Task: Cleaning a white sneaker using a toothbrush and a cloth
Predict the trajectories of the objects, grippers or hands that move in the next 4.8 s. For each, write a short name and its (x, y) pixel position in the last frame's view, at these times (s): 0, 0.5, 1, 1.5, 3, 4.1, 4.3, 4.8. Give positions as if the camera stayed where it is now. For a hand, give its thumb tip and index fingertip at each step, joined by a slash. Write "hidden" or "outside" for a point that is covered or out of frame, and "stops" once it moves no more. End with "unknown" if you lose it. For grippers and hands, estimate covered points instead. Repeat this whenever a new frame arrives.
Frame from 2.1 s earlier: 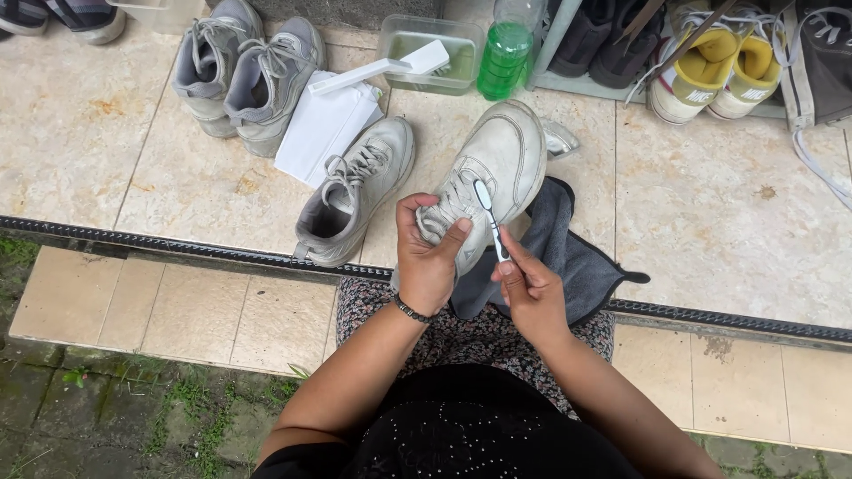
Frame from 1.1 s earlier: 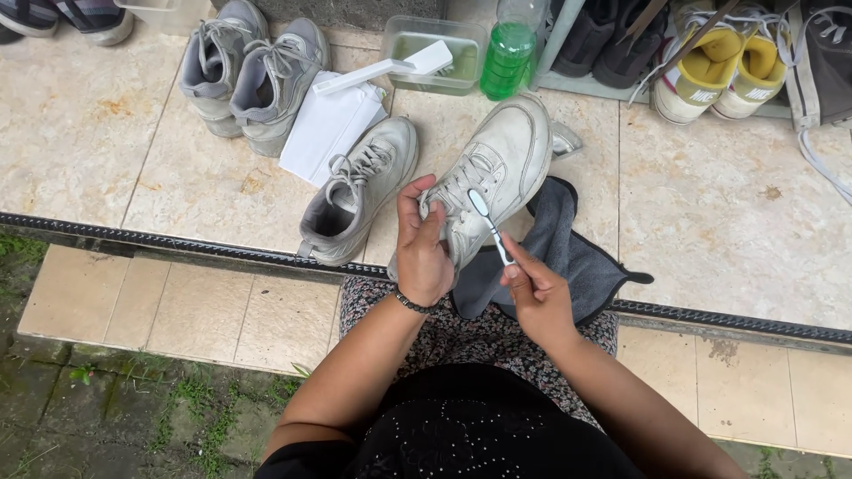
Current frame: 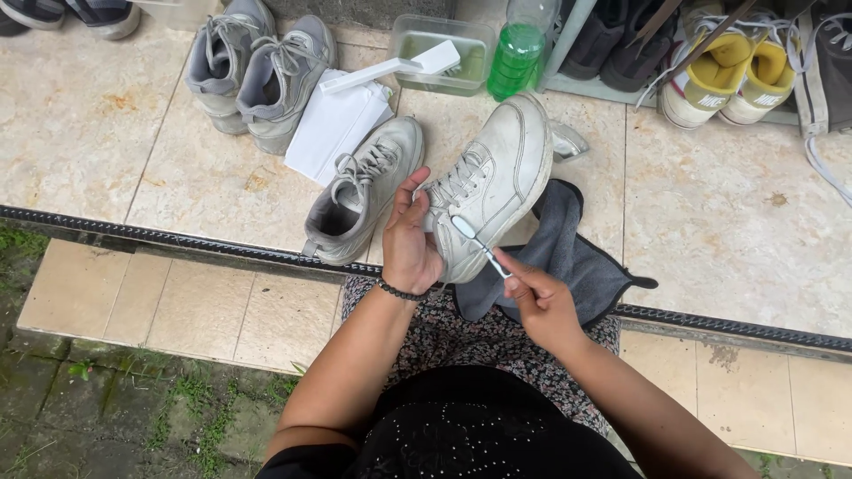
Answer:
white lace-up sneaker: (490, 186) (459, 184) (454, 184) (464, 191) (467, 191) (488, 195) (475, 190) (476, 187)
white and blue toothbrush: (483, 249) (479, 250) (479, 258) (487, 252) (499, 240) (510, 204) (500, 258) (546, 155)
left hand: (417, 194)/(421, 175) (449, 199)/(414, 181) (430, 211)/(413, 192) (440, 219)/(429, 201) (447, 229)/(438, 220) (473, 237)/(466, 224) (453, 228)/(444, 215) (439, 209)/(431, 196)
right hand: (508, 280)/(500, 255) (492, 293)/(491, 260) (493, 296)/(489, 266) (500, 291)/(497, 262) (512, 279)/(510, 248) (521, 250)/(522, 217) (511, 301)/(509, 269) (551, 201)/(564, 158)

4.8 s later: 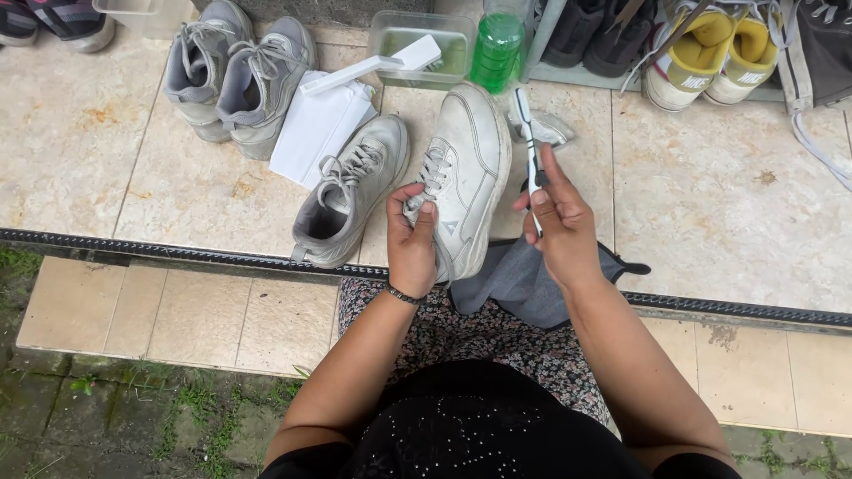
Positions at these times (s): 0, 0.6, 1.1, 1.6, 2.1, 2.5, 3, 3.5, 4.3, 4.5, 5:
white lace-up sneaker: (462, 180) (445, 178) (451, 181) (473, 184) (481, 186) (471, 210) (469, 218) (460, 213) stops
white and blue toothbrush: (530, 144) (471, 230) (476, 250) (479, 247) (536, 185) (513, 217) (516, 215) (514, 230) (513, 221) (513, 215) (487, 180)
left hand: (427, 203)/(418, 191) (415, 204)/(406, 194) (429, 212)/(420, 196) (454, 224)/(435, 193) (476, 233)/(467, 186) (478, 216)/(435, 170) (462, 230)/(469, 187) (466, 225)/(464, 185) (479, 187)/(474, 174) (473, 174)/(466, 170) (458, 166)/(447, 166)
right hand: (538, 189)/(548, 145) (482, 270)/(477, 239) (488, 291)/(484, 259) (495, 285)/(490, 254) (549, 232)/(550, 197) (525, 254)/(523, 224) (533, 250)/(527, 221) (529, 264)/(524, 236) (526, 256)/(523, 228) (526, 250)/(524, 222) (506, 210)/(497, 181)

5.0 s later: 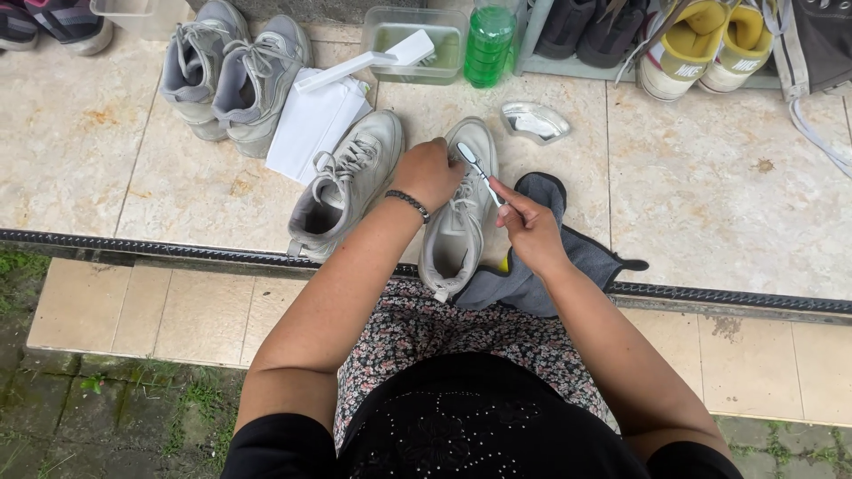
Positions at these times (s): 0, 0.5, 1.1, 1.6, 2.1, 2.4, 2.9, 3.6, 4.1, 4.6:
white and blue toothbrush: (482, 176) (477, 167) (494, 179) (476, 173) (469, 169) (524, 181) (588, 116) (637, 132) (512, 177) (489, 176)
dark gray cloth: (523, 279) (523, 279) (523, 279) (523, 279) (523, 279) (524, 274) (529, 241) (571, 227) (579, 217) (579, 217)
left hand: (452, 162)/(442, 163) (456, 178)/(434, 168) stops
right hand: (502, 205)/(491, 177) (509, 183)/(493, 168) (525, 190)/(507, 178) (500, 192)/(488, 175) (492, 189)/(478, 170) (520, 219)/(528, 193) (582, 165)/(577, 144) (618, 186)/(626, 159) (530, 211)/(524, 179) (518, 202)/(497, 180)

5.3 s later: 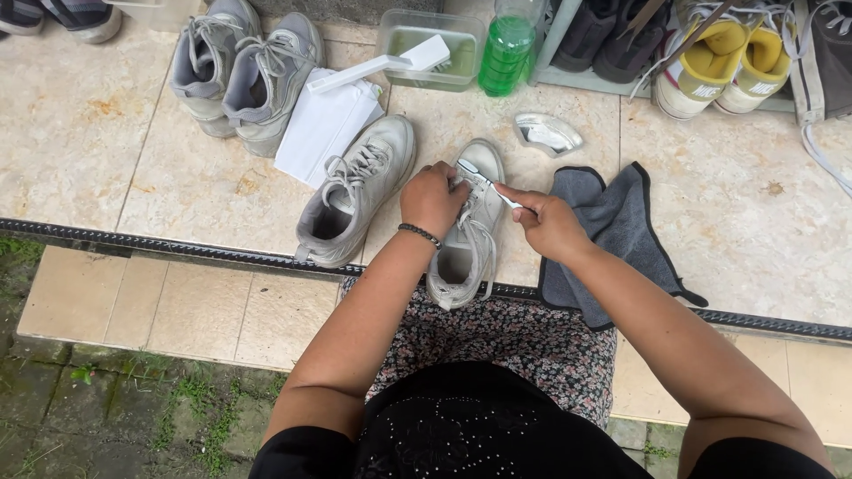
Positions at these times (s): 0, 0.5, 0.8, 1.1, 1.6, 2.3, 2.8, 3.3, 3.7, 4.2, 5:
white and blue toothbrush: (490, 185) (503, 168) (503, 161) (503, 157) (503, 158) (490, 172) (502, 159) (512, 160) (495, 175) (497, 171) (489, 179)
right hand: (518, 213)/(496, 188) (524, 196)/(506, 171) (525, 194)/(506, 169) (529, 187)/(507, 166) (535, 177)/(511, 159) (526, 193)/(505, 173) (532, 182)/(511, 161) (542, 183)/(521, 163) (527, 198)/(508, 175) (528, 194)/(508, 172) (517, 201)/(498, 176)

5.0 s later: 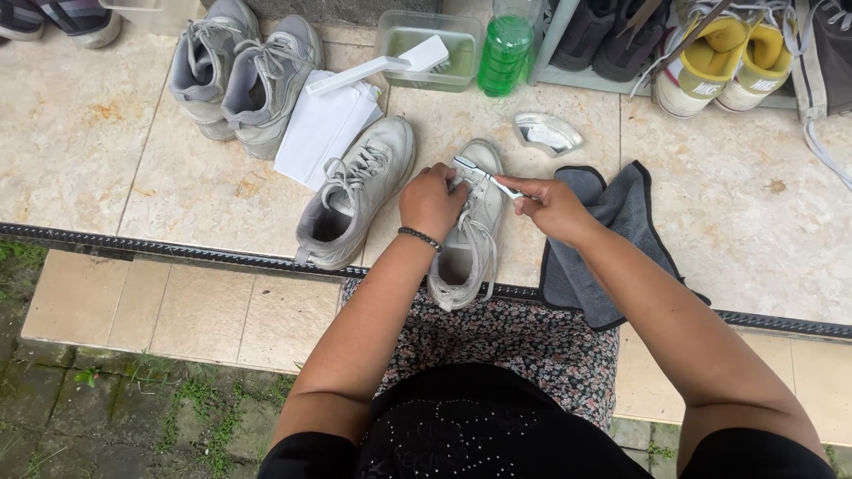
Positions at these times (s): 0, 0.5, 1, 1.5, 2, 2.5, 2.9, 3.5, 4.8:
white and blue toothbrush: (489, 178) (505, 159) (505, 159) (489, 177) (500, 170) (509, 170) (497, 186) (495, 193) (500, 181)
right hand: (516, 199)/(498, 175) (531, 185)/(513, 162) (534, 183)/(516, 161) (520, 198)/(499, 176) (524, 194)/(505, 172) (532, 197)/(515, 173) (524, 212)/(504, 189) (527, 215)/(504, 196) (532, 200)/(510, 180)

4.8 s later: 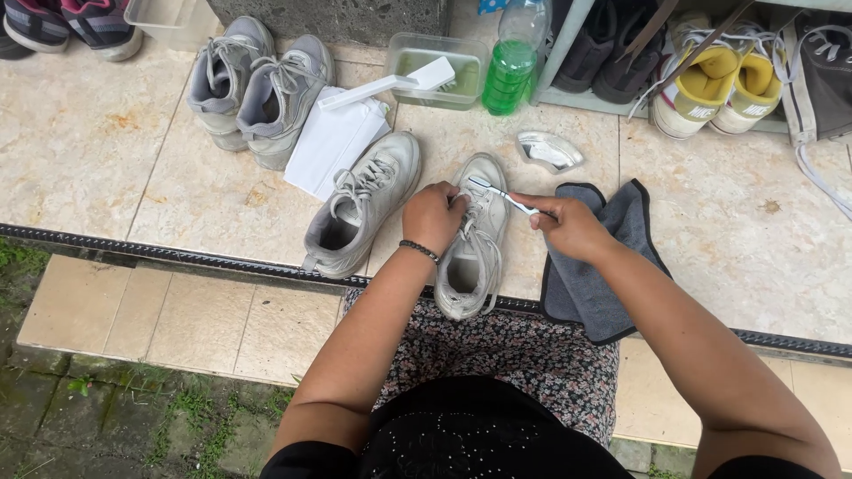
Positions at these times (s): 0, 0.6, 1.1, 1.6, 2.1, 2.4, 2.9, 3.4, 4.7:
white and blue toothbrush: (506, 196) (508, 199) (512, 207) (528, 192) (489, 187) (521, 197) (524, 204) (524, 200) (491, 190)
right hand: (537, 215)/(516, 195) (542, 221)/(521, 202) (543, 231)/(524, 210) (554, 217)/(538, 196) (518, 208)/(495, 188) (553, 220)/(533, 198) (558, 227)/(535, 206) (555, 221)/(536, 199) (520, 213)/(499, 192)

